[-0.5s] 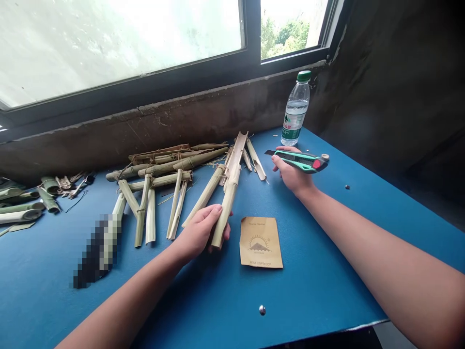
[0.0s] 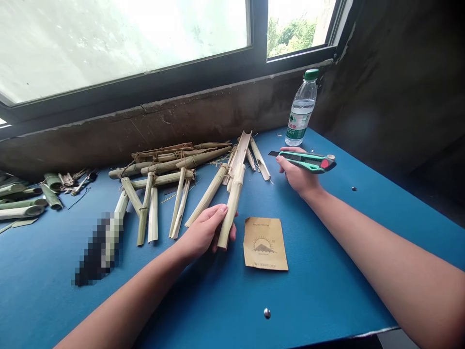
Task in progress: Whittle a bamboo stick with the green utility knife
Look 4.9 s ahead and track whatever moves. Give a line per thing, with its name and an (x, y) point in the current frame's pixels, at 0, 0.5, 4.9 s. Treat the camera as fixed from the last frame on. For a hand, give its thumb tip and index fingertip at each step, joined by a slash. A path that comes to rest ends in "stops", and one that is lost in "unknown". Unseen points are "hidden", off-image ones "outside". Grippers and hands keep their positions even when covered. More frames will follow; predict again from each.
short pale bamboo stick: (232, 207) (231, 209) (242, 206)

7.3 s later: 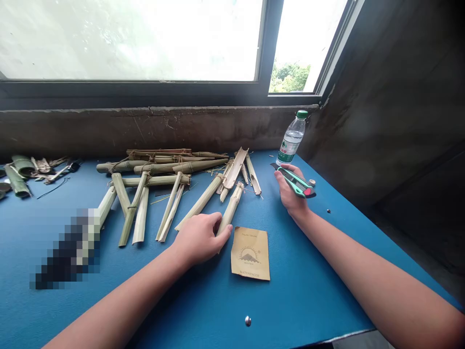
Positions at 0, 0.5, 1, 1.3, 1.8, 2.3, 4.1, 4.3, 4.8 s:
green utility knife: (294, 181) (289, 172) (267, 179) (259, 201) (260, 199) (263, 191) (262, 192) (261, 189) (259, 196)
left hand: (231, 225)/(215, 233) (232, 225)/(214, 234) (235, 225)/(223, 226) (232, 225)/(218, 236) (234, 226)/(219, 237) (235, 226)/(219, 236) outside (252, 234)/(240, 233) (234, 225)/(222, 236)
right hand: (277, 172)/(281, 165) (273, 183)/(304, 148) (265, 190)/(269, 162) (250, 207)/(258, 205) (251, 203)/(259, 204) (254, 199)/(263, 198) (253, 197)/(257, 190) (254, 194)/(255, 186) (253, 199)/(258, 199)

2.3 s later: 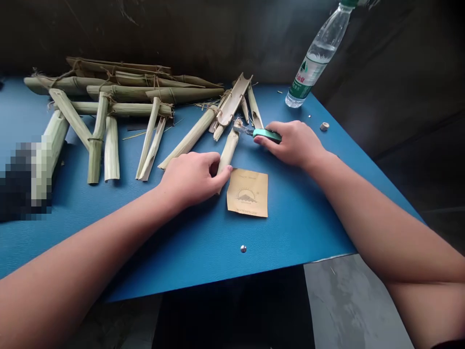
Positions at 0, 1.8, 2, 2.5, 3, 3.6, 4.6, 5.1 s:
green utility knife: (266, 135) (264, 137) (264, 133) (260, 141) (255, 145) (260, 138) (259, 137) (263, 135)
short pale bamboo stick: (228, 152) (225, 165) (225, 165) (227, 155) stops
left hand: (231, 171)/(212, 181) (292, 334)/(290, 288) (253, 174)/(237, 175) (229, 170)/(216, 181) stops
right hand: (254, 143)/(265, 145) (253, 142)/(258, 136) (255, 137)/(257, 130) (253, 144)/(258, 146) (248, 148)/(254, 147) (251, 142)/(255, 141) (252, 140)/(260, 141) (256, 138)/(262, 138)

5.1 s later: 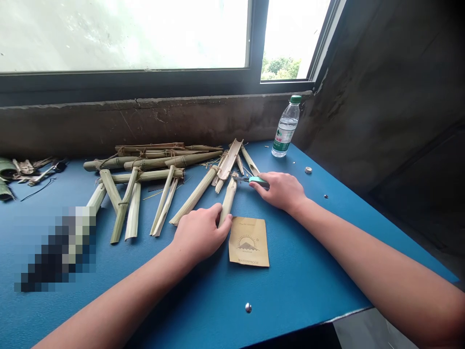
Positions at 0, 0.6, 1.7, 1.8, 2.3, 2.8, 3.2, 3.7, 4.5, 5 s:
green utility knife: (257, 180) (259, 176) (250, 184) (248, 192) (250, 190) (249, 194) (249, 196) (249, 192) (247, 196) (251, 185)
right hand: (251, 184)/(257, 182) (253, 177)/(259, 176) (246, 193)/(245, 185) (244, 198)/(244, 190) (245, 196)/(248, 192) (243, 201)/(245, 195) (243, 202)/(244, 194) (243, 199)/(246, 193) (243, 203)/(244, 195) (246, 190)/(250, 185)

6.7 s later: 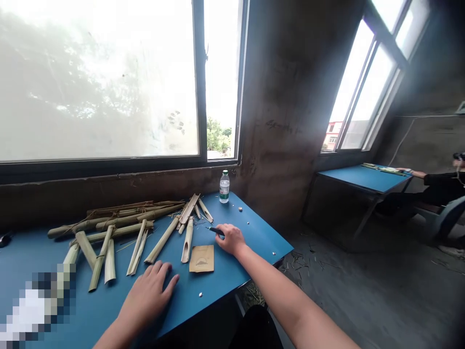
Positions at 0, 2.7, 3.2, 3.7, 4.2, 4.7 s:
tan sandpaper square: (202, 258) hidden hidden (164, 308) (148, 284) (146, 286)
right hand: (218, 235)/(216, 230) (236, 204)/(235, 210) (232, 214)/(234, 209) (233, 206)/(235, 210) (239, 204)/(238, 205) (238, 205)/(237, 205)

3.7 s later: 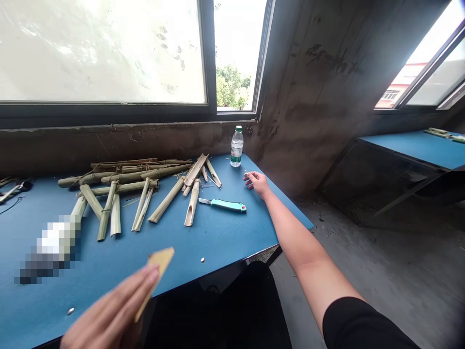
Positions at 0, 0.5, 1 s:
tan sandpaper square: (155, 276) (143, 247) (142, 248)
left hand: (145, 306)/(157, 277) (157, 262)/(153, 240) (156, 258)/(152, 239)

